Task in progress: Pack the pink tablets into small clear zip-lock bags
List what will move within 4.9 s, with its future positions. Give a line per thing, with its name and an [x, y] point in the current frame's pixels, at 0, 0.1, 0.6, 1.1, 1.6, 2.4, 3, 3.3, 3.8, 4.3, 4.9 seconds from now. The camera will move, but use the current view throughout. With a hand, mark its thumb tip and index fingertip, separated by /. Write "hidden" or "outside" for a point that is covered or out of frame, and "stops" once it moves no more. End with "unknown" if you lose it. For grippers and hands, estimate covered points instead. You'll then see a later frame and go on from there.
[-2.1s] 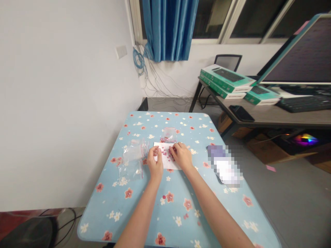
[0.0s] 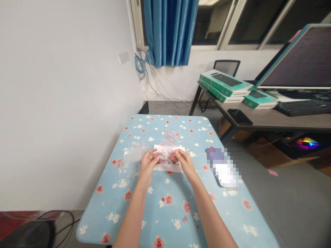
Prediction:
small clear zip-lock bag: [166, 154] [167, 155] [167, 162] [167, 160] [167, 161] [167, 160] [167, 162] [167, 162] [166, 163] [170, 172] [168, 172]
left hand: [161, 156]/[157, 150] [161, 157]/[158, 151] [162, 157]/[159, 151] [166, 159]/[161, 159] [167, 161]/[165, 163] [168, 162]/[168, 163] [168, 163]/[168, 164] [168, 164]/[169, 165] [162, 162]/[164, 162] [177, 186]/[168, 156] [178, 180]/[173, 161]
right hand: [173, 152]/[171, 156] [176, 152]/[174, 157] [173, 165]/[175, 170] [173, 163]/[176, 168] [170, 166]/[172, 168] [168, 166]/[170, 169] [169, 165]/[170, 167] [171, 161]/[172, 167] [171, 166]/[171, 171] [173, 165]/[176, 173] [174, 171]/[176, 175]

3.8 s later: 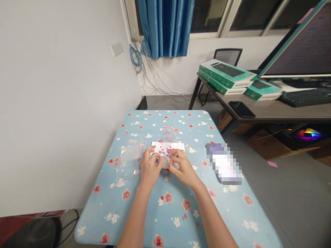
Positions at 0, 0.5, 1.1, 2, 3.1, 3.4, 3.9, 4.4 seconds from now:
small clear zip-lock bag: [164, 161] [168, 171] [167, 170] [158, 165] [164, 169] [164, 170] [163, 170] [164, 163]
left hand: [161, 159]/[163, 160] [176, 185]/[166, 153] [177, 178]/[171, 159] [171, 170]/[160, 159] [165, 171]/[165, 161] [165, 172]/[165, 163] [162, 172]/[163, 161] [162, 170]/[161, 158]
right hand: [169, 164]/[170, 169] [172, 164]/[175, 172] [172, 170]/[174, 174] [170, 139]/[169, 138] [164, 173]/[159, 166] [166, 173]/[162, 172] [171, 170]/[163, 167] [174, 154]/[172, 152]

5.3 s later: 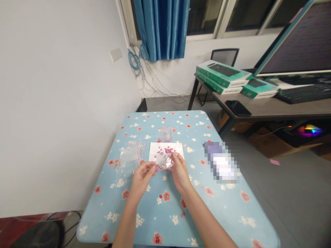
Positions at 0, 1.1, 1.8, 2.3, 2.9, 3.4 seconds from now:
small clear zip-lock bag: [163, 161] [167, 164] [130, 168] [131, 170] [131, 169] [129, 171]
left hand: [156, 167]/[155, 164] [158, 163]/[157, 164] [121, 172]/[116, 169] [125, 169]/[123, 164] [143, 173]/[142, 161] [146, 147]/[150, 145]
right hand: [173, 153]/[170, 155] [171, 156]/[171, 158] [173, 154]/[175, 165] [171, 152]/[176, 164] [163, 147]/[166, 151] [161, 147]/[161, 146]

